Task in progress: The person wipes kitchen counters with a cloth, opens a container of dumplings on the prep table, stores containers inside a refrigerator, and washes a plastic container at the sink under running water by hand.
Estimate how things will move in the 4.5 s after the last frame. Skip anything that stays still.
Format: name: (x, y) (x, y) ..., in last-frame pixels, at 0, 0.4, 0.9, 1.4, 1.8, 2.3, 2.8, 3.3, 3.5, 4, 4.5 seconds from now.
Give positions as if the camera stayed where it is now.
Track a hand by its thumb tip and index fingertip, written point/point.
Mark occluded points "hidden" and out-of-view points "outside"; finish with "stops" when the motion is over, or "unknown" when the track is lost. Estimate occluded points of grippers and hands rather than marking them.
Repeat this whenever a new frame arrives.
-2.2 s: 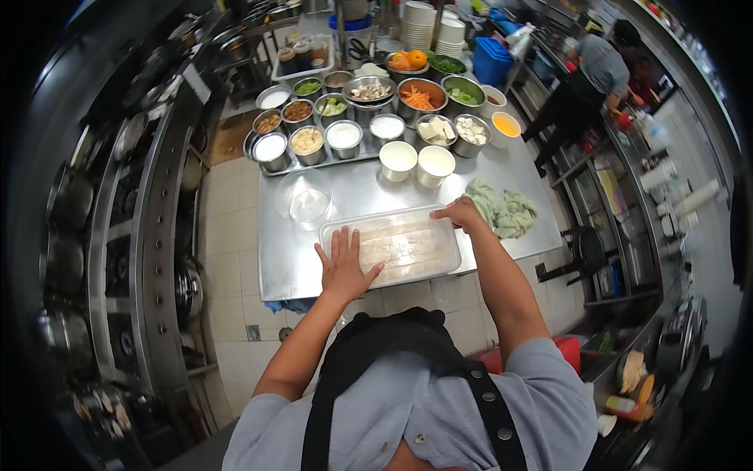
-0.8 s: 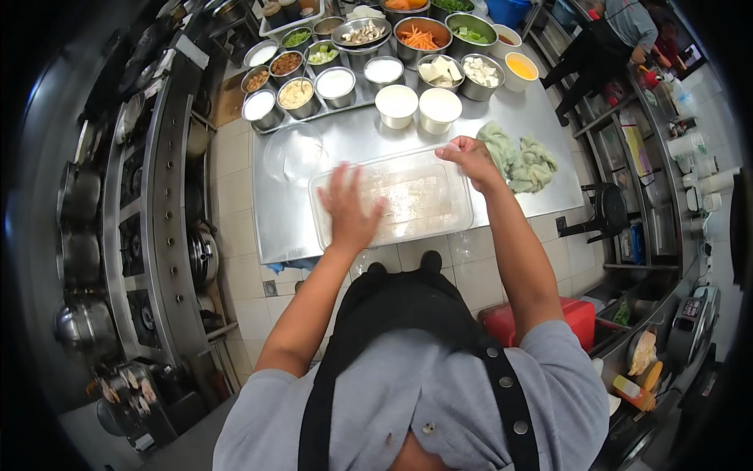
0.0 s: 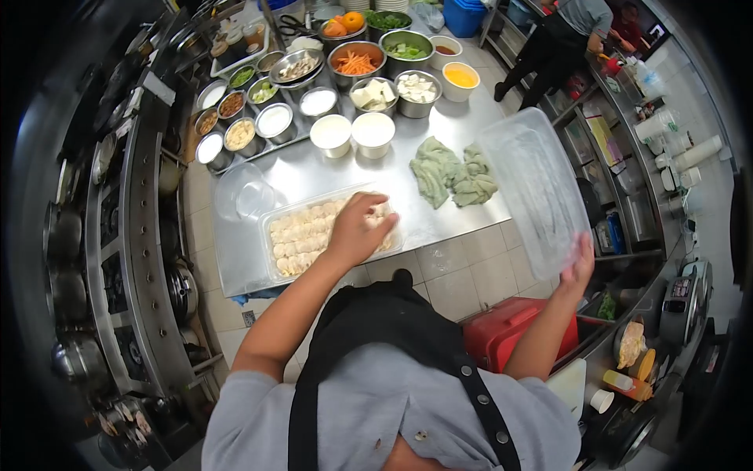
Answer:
clear plastic dumpling container: (320, 233) (320, 233) (320, 233) (320, 233) (329, 232) (326, 245) (388, 209) (382, 208) (377, 199) (377, 199) hidden
clear plastic lid: (535, 191) (585, 269) (548, 249) (477, 207) (463, 213) (468, 206) (396, 216) (390, 212) hidden hidden hidden
green cloth: (453, 173) (463, 167) (488, 150) (480, 148) (480, 148) (480, 148) (480, 148) (480, 148) (480, 148) hidden hidden
left hand: (393, 220)/(385, 199) (497, 186)/(478, 157) (488, 151)/(480, 132) (256, 258)/(253, 263) (267, 242)/(269, 245) (262, 257)/(268, 260) (320, 206)/(324, 212) (320, 201)/(315, 201) (260, 251)/(263, 250) (209, 407)/(209, 412) (216, 425)/(219, 427)
right hand: (584, 234)/(581, 230) (615, 319)/(613, 314) (596, 285)/(596, 287) (518, 256)/(516, 251) (503, 260)/(504, 250) (516, 247)/(521, 237) (464, 217)/(456, 219) (455, 203)/(463, 191) (414, 207)/(420, 185) (204, 323)/(201, 317) (151, 353)/(148, 348)

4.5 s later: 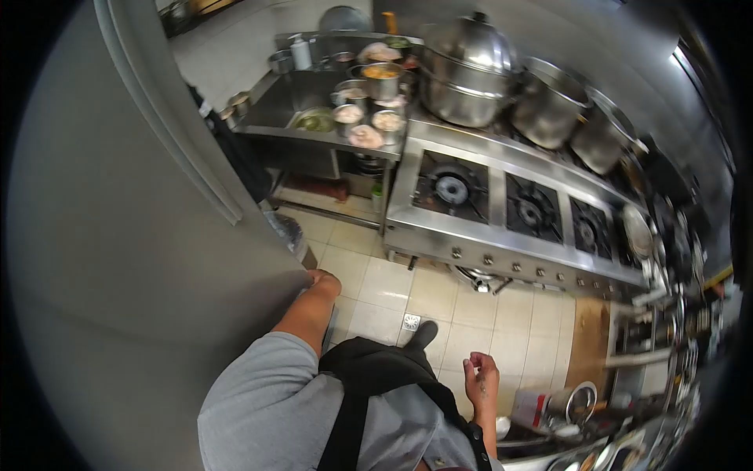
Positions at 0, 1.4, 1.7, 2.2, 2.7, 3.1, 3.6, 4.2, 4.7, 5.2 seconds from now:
left hand: (325, 294)/(320, 288) (444, 423)/(443, 442) (439, 462)/outside outside outside outside (358, 470)/(347, 459) unknown
right hand: (468, 363)/(475, 358) (320, 320)/(301, 316) (241, 350)/(216, 337) (81, 232)/(92, 168) unknown

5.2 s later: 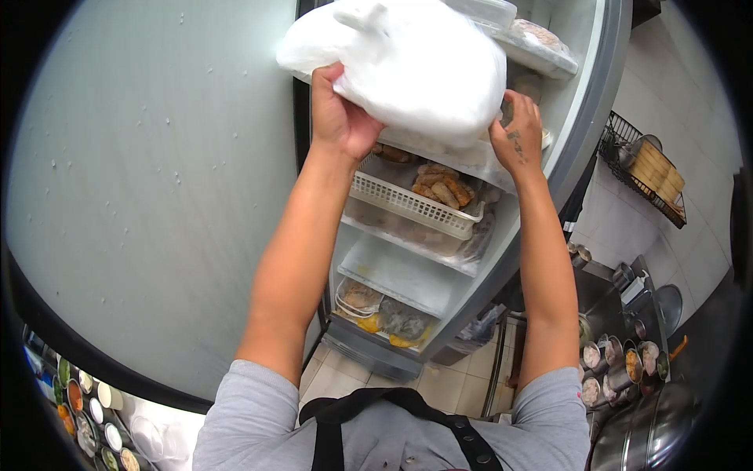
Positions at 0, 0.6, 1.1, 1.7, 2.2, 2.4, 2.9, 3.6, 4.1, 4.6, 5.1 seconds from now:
grey refrigerator door: (147, 206) (147, 206) (147, 206) (147, 206) (183, 290) (205, 329) (417, 279) (380, 248) (323, 224) hidden hidden
white plastic bag of food: (398, 65) (361, 205) (412, 92) (407, 88) hidden hidden hidden hidden hidden hidden hidden
clear plastic container with sticker: hidden (419, 70) (583, 60) (472, 406) outside outside outside (292, 376) (230, 347) (166, 378) (172, 401)
clear plastic lid with white label: hidden (421, 48) (610, 22) (489, 372) outside outside outside (304, 363) (241, 337) (181, 381) (190, 407)
left hand: (334, 65)/(366, 49) (303, 220)/(336, 195) (382, 83)/(385, 94) (370, 104)/(337, 119) (78, 370)/(87, 333) (111, 408)/(106, 371) (446, 426)/(403, 396) (451, 307)/(448, 281) (176, 304)/(164, 298) (165, 447)/(158, 446) (191, 448)/(192, 453)
right hand: (488, 113)/(503, 96) (454, 68)/(486, 73) (692, 89)/(695, 111) (518, 457)/(565, 459) outside outside outside (339, 390)/(354, 383) (251, 339)/(258, 323) (188, 358)/(180, 340) (187, 369)/(178, 359)

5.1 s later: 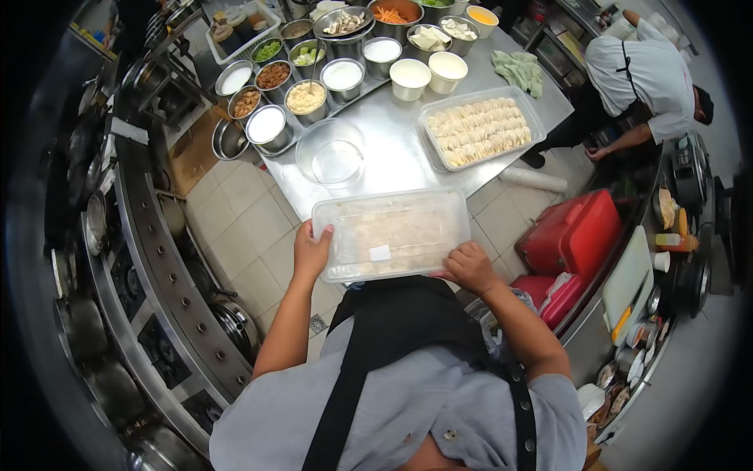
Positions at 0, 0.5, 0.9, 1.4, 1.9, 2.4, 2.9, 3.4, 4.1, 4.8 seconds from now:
clear plastic container with sticker: (391, 239) (400, 234) (405, 231) (405, 231) (405, 231) (405, 231) (379, 231) (355, 253) (381, 222) (387, 218)
clear plastic lid with white label: (391, 232) (394, 227) (397, 225) (398, 223) (399, 227) (403, 221) (509, 186) (496, 223) (394, 227) hidden
slab of frozen dumplings: hidden hidden hidden hidden hidden hidden (388, 230) (373, 251) (391, 225) (402, 223)
left hand: (325, 225)/(321, 219) (330, 247)/(310, 238) (399, 242)/(355, 216) (406, 240)/(357, 211) (405, 240)/(356, 210) (362, 237)/(315, 226) (320, 249)/(316, 254) (293, 287)/(301, 288) (312, 229)/(302, 228) (307, 238)/(300, 233)
right hand: (438, 274)/(453, 266) (443, 193)/(453, 180) (434, 196)/(454, 186) (430, 198)/(450, 188) (434, 202)/(456, 189) (437, 168)/(439, 169) (586, 154)/(576, 145) (548, 206)/(545, 206) (444, 203)/(444, 188) (331, 237)/(325, 228)

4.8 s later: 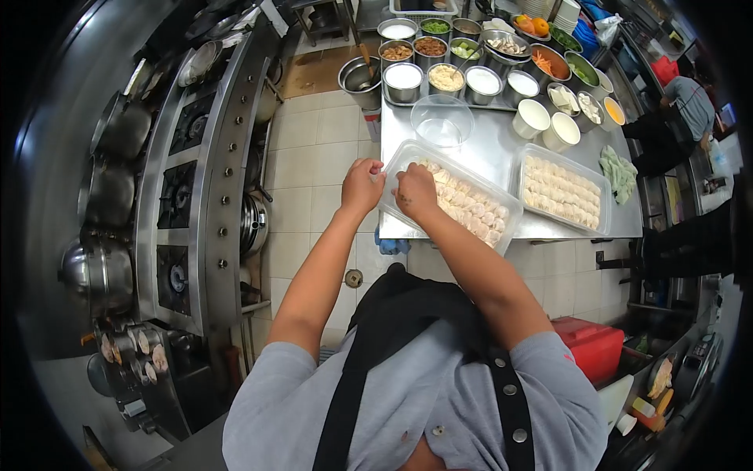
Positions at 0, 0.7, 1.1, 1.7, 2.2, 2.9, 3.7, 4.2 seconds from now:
clear plastic container with sticker: (454, 200) (453, 205) (446, 203) (442, 200) (441, 202) (438, 202) (500, 198) (500, 198)
slab of frozen dumplings: (465, 205) (465, 205) (455, 207) (450, 203) (449, 207) (450, 207) (442, 186) (541, 199)
left hand: (382, 173)/(379, 166) (411, 171)/(409, 179) (402, 167)/(404, 176) (411, 166)/(407, 175) (423, 175)/(406, 174) (437, 188)/(429, 188) (412, 167)/(416, 156) (499, 145)/(496, 145)
right hand: (399, 189)/(399, 179) (424, 192)/(427, 185) (510, 214)/(513, 213) (510, 207)/(505, 213) (512, 206)/(505, 211) (509, 205)/(503, 212) (509, 204)/(508, 204) (582, 217)/(573, 208)

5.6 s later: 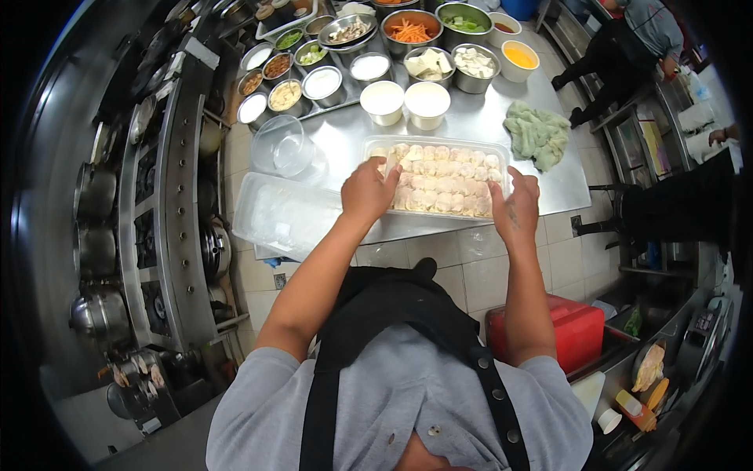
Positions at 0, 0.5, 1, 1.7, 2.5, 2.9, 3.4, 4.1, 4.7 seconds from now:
clear plastic dumpling container: (438, 180) (438, 180) (438, 180) (438, 180) (445, 186) (455, 192) (472, 189) (456, 196) (467, 194)
clear plastic lid: hidden hidden hidden hidden (448, 199) (580, 276) (491, 191) (460, 191) (464, 192)
slab of frozen dumplings: (445, 180) (444, 180) (444, 180) (444, 180) (460, 189) (470, 196) hidden hidden hidden
left hand: (388, 167)/(381, 165) (236, 204)/(230, 204) (237, 214)/(241, 214) (235, 204)/(236, 196) (371, 164)/(373, 158) (389, 173)/(389, 163) (410, 167)/(405, 159) (388, 180)/(382, 169) (396, 179)/(396, 186)
right hand: (496, 186)/(509, 174) (376, 253)/(383, 252) (346, 257)/(343, 257) (446, 268)/(448, 266) (509, 228)/(511, 224) (632, 276)/(629, 269) (413, 222)/(414, 214) (526, 209)/(533, 197) (520, 229)/(508, 218)

